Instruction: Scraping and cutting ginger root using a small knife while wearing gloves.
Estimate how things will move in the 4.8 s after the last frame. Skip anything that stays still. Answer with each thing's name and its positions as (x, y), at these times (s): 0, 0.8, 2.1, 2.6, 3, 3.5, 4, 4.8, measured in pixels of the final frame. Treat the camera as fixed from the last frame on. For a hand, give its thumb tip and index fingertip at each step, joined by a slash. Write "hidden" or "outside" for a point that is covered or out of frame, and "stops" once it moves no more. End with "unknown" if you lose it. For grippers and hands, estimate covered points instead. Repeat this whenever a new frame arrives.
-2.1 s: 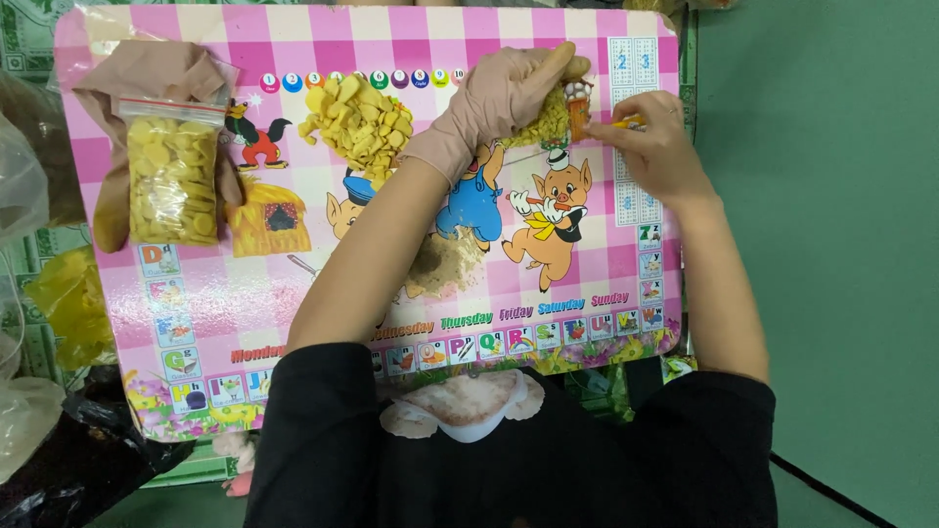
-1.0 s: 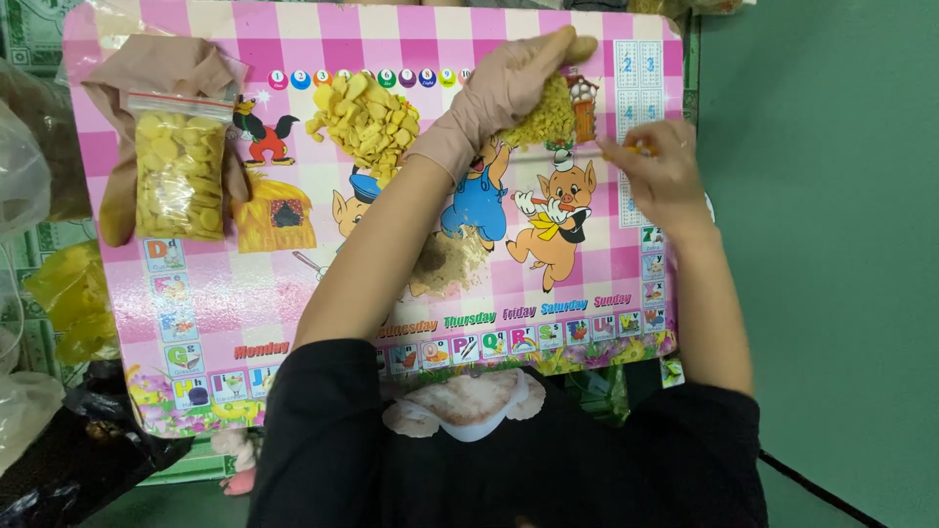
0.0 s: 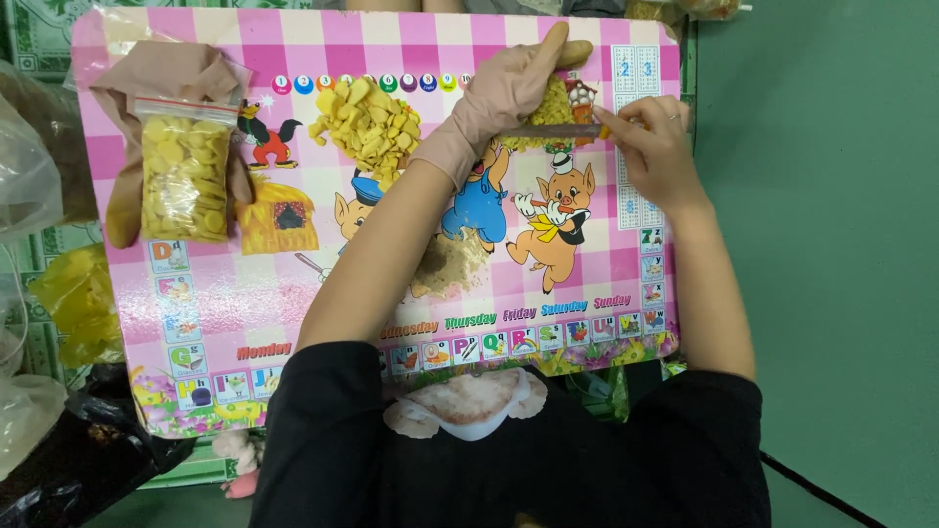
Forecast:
small knife with orange handle: (596, 131) (595, 155) (515, 214) (517, 210) (514, 209) (522, 205) (496, 264) (510, 251)
left hand: (562, 38)/(590, 45) (549, 98)/(547, 81) (435, 188)/(423, 159) (421, 200)/(419, 196) (434, 282)/(439, 260) (390, 243)/(394, 234) (408, 249)/(410, 230) (412, 266)/(426, 236)
right hand: (621, 127)/(598, 111) (594, 173)/(601, 145) (524, 237)/(518, 209) (527, 230)/(523, 205) (525, 228)/(519, 203) (534, 219)/(522, 193) (493, 274)/(494, 267) (527, 249)/(529, 254)

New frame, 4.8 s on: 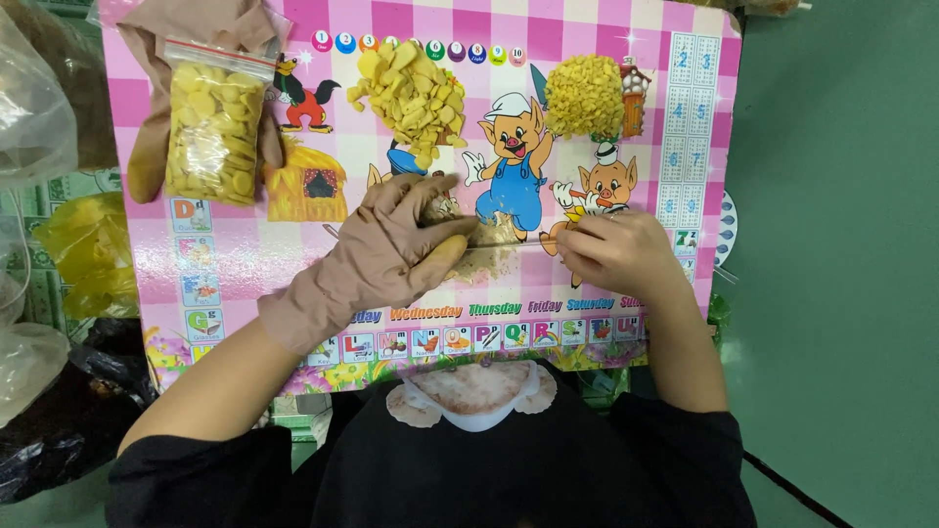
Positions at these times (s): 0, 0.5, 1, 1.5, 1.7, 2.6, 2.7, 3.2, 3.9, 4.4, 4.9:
small knife with orange handle: (546, 241) (549, 247) (538, 246) (532, 247) stops
left hand: (454, 251)/(468, 220) (447, 233)/(451, 213) (462, 247)/(465, 190) (452, 241)/(471, 203) (452, 249)/(475, 209) (455, 238)/(475, 191) (455, 236)/(474, 186) (446, 243)/(475, 196) (448, 236)/(483, 191) (450, 227)/(485, 188) (445, 220)/(470, 186)
right hand: (564, 241)/(565, 246) (549, 249)/(567, 242) (532, 255)/(557, 245) (528, 254)/(547, 246) (528, 254)/(545, 243) (526, 248)/(548, 245) (526, 248)/(549, 245) (522, 251)/(541, 247) (523, 260)/(540, 257) (526, 251)/(548, 247) (525, 250)/(543, 248)

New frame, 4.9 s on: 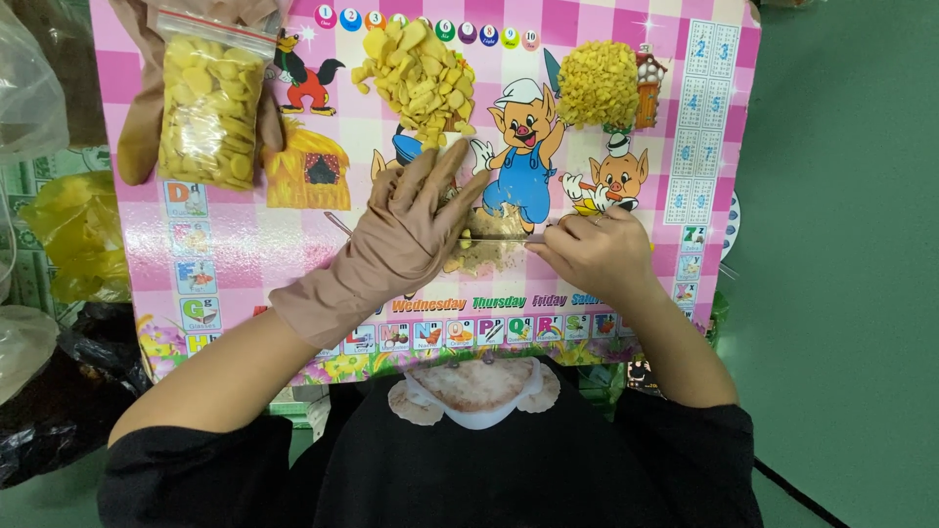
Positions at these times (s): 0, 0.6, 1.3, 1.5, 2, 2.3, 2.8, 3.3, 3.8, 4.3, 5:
small portion of yellow ginger slices: (465, 239) (465, 244) (463, 246) (462, 252) (463, 247) (463, 245) (463, 252) (462, 254) (461, 253) (463, 251) (448, 262)
left hand: (454, 209)/(482, 175) (469, 224)/(495, 184) (460, 216)/(486, 182) (467, 219)/(491, 181) (459, 211)/(485, 169) (460, 212)/(490, 173) (459, 212)/(490, 173) (460, 209)/(495, 171) (456, 210)/(484, 170) (458, 208)/(487, 165) (471, 203)/(471, 141)

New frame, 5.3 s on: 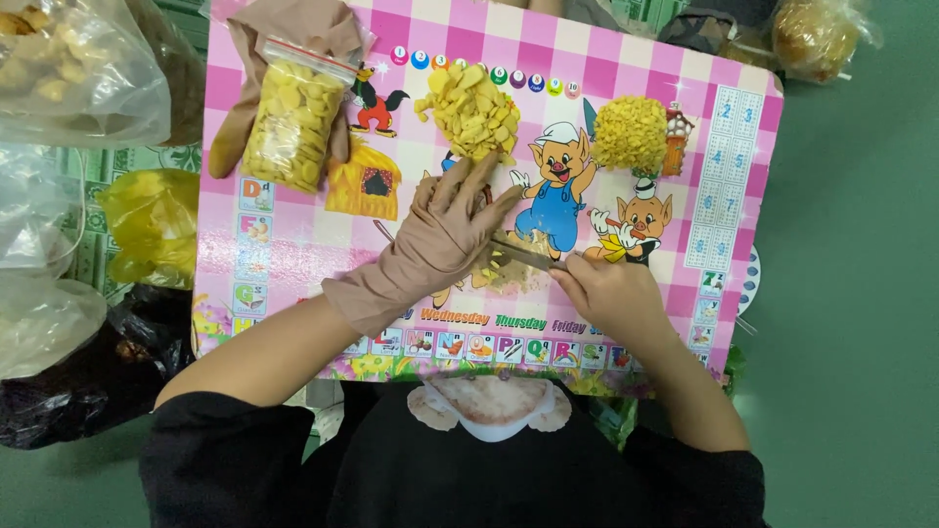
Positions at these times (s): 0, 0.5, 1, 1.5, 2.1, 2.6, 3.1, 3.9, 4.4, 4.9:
small knife with orange handle: (558, 265) (565, 265) (578, 260) stops
small portion of yellow ginger slices: (486, 270) (492, 269) stops
left hand: (503, 225)/(522, 185) (494, 222)/(511, 194) (495, 234)/(518, 214) (498, 266)/(524, 220) (487, 263)/(515, 232) (485, 263)/(520, 225) (486, 266)/(518, 232) (486, 278)/(511, 236) (500, 255)/(516, 222) (501, 229)/(513, 215)
right hand: (556, 276)/(567, 271) (563, 274)/(576, 274) (576, 265)/(591, 266) (577, 266)/(592, 270) (575, 266)/(591, 271) (581, 262)/(593, 264) (578, 262)/(592, 266) (592, 262)/(609, 264) (579, 253)/(591, 258) (574, 253)/(588, 258)

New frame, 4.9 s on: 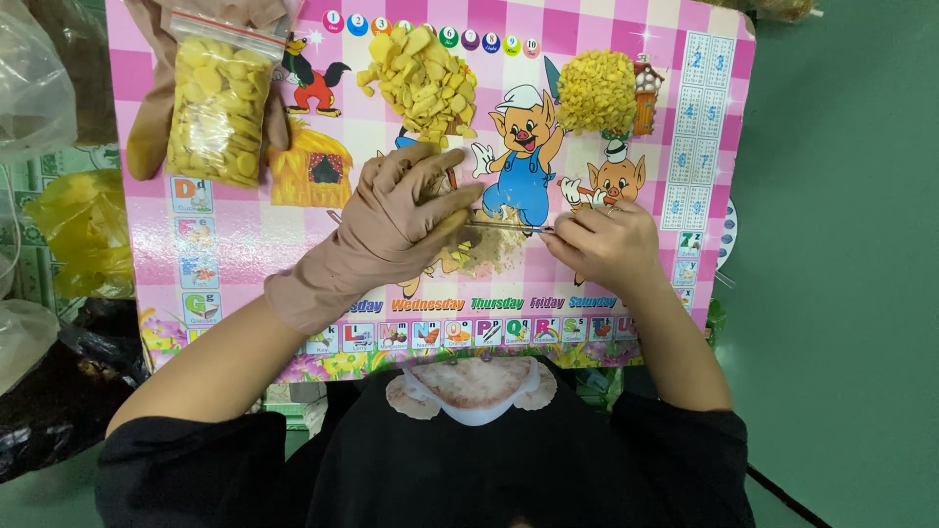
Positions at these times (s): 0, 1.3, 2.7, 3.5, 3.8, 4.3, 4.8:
small knife with orange handle: (549, 230) (539, 229) (540, 230) (541, 240) (549, 243) (547, 250) (553, 238)
left hand: (463, 212)/(475, 195) (449, 233)/(473, 181) (442, 238)/(472, 201) (443, 239)/(472, 202) (443, 247)/(474, 199) (454, 257)/(473, 231) (453, 241)/(468, 219)
right hand: (545, 230)/(560, 233) (552, 237)/(544, 227) (559, 233)/(537, 231) (554, 237)/(536, 240) (558, 242)/(545, 246) (558, 244)/(543, 248) (571, 238)/(555, 238)

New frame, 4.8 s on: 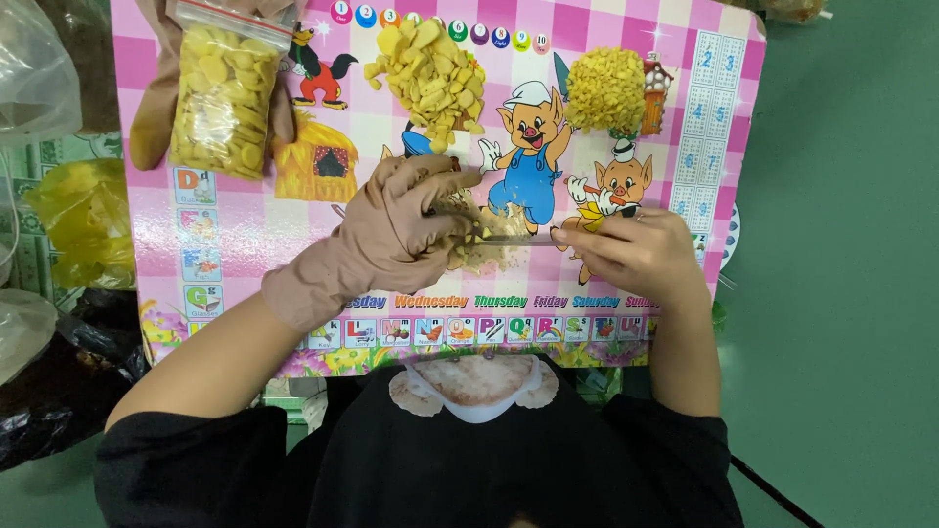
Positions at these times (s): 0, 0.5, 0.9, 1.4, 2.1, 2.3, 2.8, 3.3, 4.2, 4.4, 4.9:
small knife with orange handle: (558, 238) (540, 257) (554, 243) (546, 241) (544, 238) (541, 239) (541, 242) (541, 239) (550, 230) (558, 233) (539, 251)
left hand: (457, 239)/(473, 217) (457, 220)/(471, 199) (453, 204)/(481, 182) (448, 200)/(480, 183) (451, 199)/(480, 183) (459, 204)/(485, 186) (470, 211)/(493, 177) (453, 203)/(479, 177) (476, 236)/(489, 192) (478, 264)/(492, 189) (465, 303)/(488, 191)
right hand: (576, 238)/(560, 238) (553, 255)/(536, 254) (571, 242)/(561, 244) (562, 240)/(541, 238) (559, 242)/(538, 235) (558, 244)/(537, 239) (555, 249)/(533, 245) (558, 245)/(533, 239) (572, 236)/(550, 231) (574, 237)/(556, 233) (550, 248)/(532, 248)

